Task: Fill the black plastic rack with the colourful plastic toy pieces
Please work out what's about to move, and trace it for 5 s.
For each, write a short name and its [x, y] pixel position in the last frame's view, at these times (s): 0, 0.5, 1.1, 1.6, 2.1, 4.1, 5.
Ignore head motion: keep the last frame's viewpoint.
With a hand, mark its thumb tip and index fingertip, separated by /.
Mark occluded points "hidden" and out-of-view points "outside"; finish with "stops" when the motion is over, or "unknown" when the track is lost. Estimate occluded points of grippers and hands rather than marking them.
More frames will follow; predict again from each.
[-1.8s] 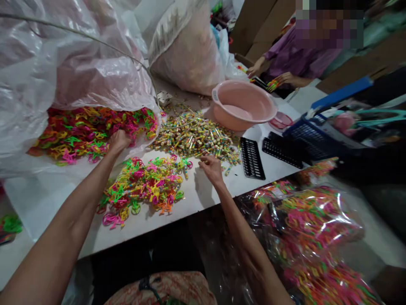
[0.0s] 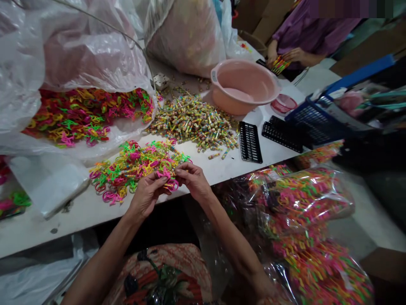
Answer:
pink plastic toy piece: [166, 176] [167, 178] [148, 148] hidden hidden hidden hidden
pink and yellow toy piece: hidden hidden hidden [86, 125] [95, 139] [129, 149] hidden
small striped tube: hidden hidden hidden [213, 154] [205, 152] hidden hidden
left hand: [171, 177]/[167, 177] [171, 178]/[169, 177] [149, 146]/[151, 150] [88, 128]/[89, 128] [100, 145]/[94, 142] [138, 160]/[134, 149] [108, 135]/[101, 128]
right hand: [174, 170]/[177, 171] [173, 176]/[177, 172] [163, 150]/[164, 147] [213, 155]/[213, 154] [210, 154]/[206, 153] [170, 153]/[166, 144] [192, 148]/[192, 148]

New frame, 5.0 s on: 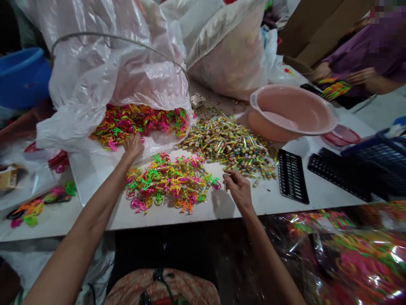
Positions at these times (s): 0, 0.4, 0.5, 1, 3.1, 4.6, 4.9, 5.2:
green and pink toy piece: hidden [149, 146] [162, 162] [172, 176] hidden hidden hidden hidden
small striped tube: [226, 178] [197, 171] [192, 165] [189, 178] hidden hidden hidden hidden
yellow plastic toy piece: hidden hidden hidden hidden hidden [181, 184] [184, 191] [181, 212]
small striped tube: hidden hidden hidden hidden [244, 168] [189, 186] hidden hidden
left hand: [144, 145]/[140, 139] [151, 153]/[147, 147] [160, 162]/[157, 156] [178, 180]/[175, 179] unknown
right hand: [224, 174]/[223, 173] [195, 171]/[197, 167] [192, 166]/[191, 162] [190, 177]/[187, 174] [239, 170]/[237, 171] [191, 187]/[191, 183] [191, 195]/[192, 190] [185, 215]/[189, 210]

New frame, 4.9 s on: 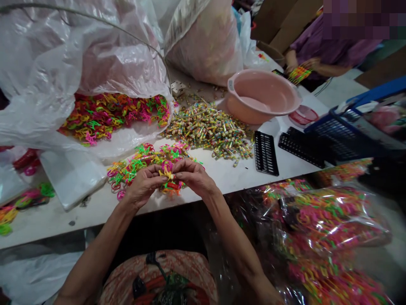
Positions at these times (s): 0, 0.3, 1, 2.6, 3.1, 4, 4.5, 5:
black plastic rack: [266, 152] [266, 152] [266, 152] [271, 151] [231, 166] [124, 205] [128, 204] [132, 205]
pile of colourful plastic toys: [148, 167] [148, 167] [161, 168] [148, 159] stops
yellow plastic toy piece: [167, 174] [167, 193] hidden hidden hidden hidden hidden hidden
left hand: [171, 178]/[164, 172] [170, 197]/[162, 192] [151, 191]/[131, 173] [172, 195]/[172, 181] [147, 201]/[147, 192] [128, 206]/[132, 197] [155, 233]/[161, 230] [120, 212]/[116, 198]
right hand: [174, 176]/[175, 172] [171, 195]/[174, 190] [186, 177]/[183, 175] [262, 157]/[265, 158] unknown

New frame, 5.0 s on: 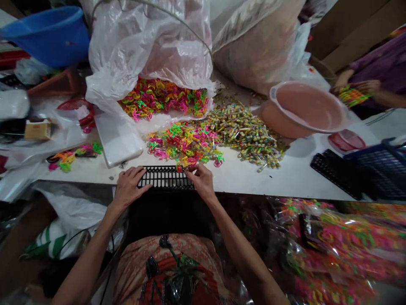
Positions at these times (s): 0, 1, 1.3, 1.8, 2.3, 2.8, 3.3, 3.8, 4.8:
black plastic rack: [164, 177] [185, 178] [185, 177] [184, 178] [187, 178] stops
yellow, pink and green toy: [185, 169] [167, 171] [161, 176] [159, 176] [161, 174] [162, 173] [164, 169] [164, 170] [160, 172]
yellow and magenta toy: hidden hidden hidden [209, 153] [187, 155] [175, 186] [172, 188] [175, 186] [166, 192]
left hand: [149, 182]/[147, 170] [160, 182]/[161, 166] [159, 181]/[161, 174] [162, 176]/[162, 176] [162, 175]/[163, 175] [161, 175]/[163, 175] [164, 171]/[164, 172] stops
right hand: [187, 169]/[191, 170] [161, 173]/[161, 175] [162, 176]/[158, 176] [203, 156]/[198, 154] [187, 166]/[186, 165] [167, 189]/[167, 190] [165, 191]/[165, 192] [165, 188]/[167, 191] [199, 145]/[196, 144]

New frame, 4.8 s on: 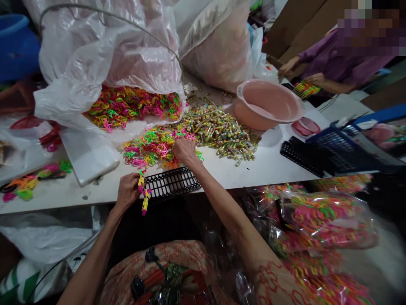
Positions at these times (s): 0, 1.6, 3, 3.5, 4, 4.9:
pink and red toy: hidden hidden [159, 193] [149, 203] stops
green and pink toy: hidden hidden hidden hidden [189, 147] [156, 173]
left hand: [143, 181]/[145, 183] [143, 183]/[145, 182] [150, 179]/[153, 164] [155, 180]/[154, 163] stops
right hand: [177, 149]/[173, 148] [150, 181]/[147, 183] [151, 197]/[153, 199] [166, 182]/[162, 179] [187, 152]/[185, 152] [154, 177]/[153, 179]

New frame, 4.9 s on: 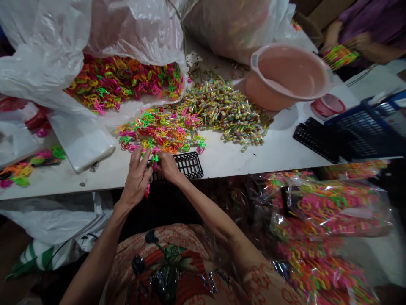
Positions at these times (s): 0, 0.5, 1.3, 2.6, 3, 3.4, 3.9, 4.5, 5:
bright green toy: [200, 145] [200, 145] [207, 147] [155, 182] [152, 185] stops
pink and lime toy: hidden hidden hidden hidden hidden [193, 122] [195, 138] [163, 155] [159, 157]
right hand: [152, 163]/[151, 164] [163, 155]/[161, 156] [210, 152]/[208, 150] [152, 182]/[152, 182] [155, 184]/[149, 183] [193, 128]/[192, 130] [188, 143]/[193, 142] [155, 158]/[156, 158] [153, 158]/[155, 162]

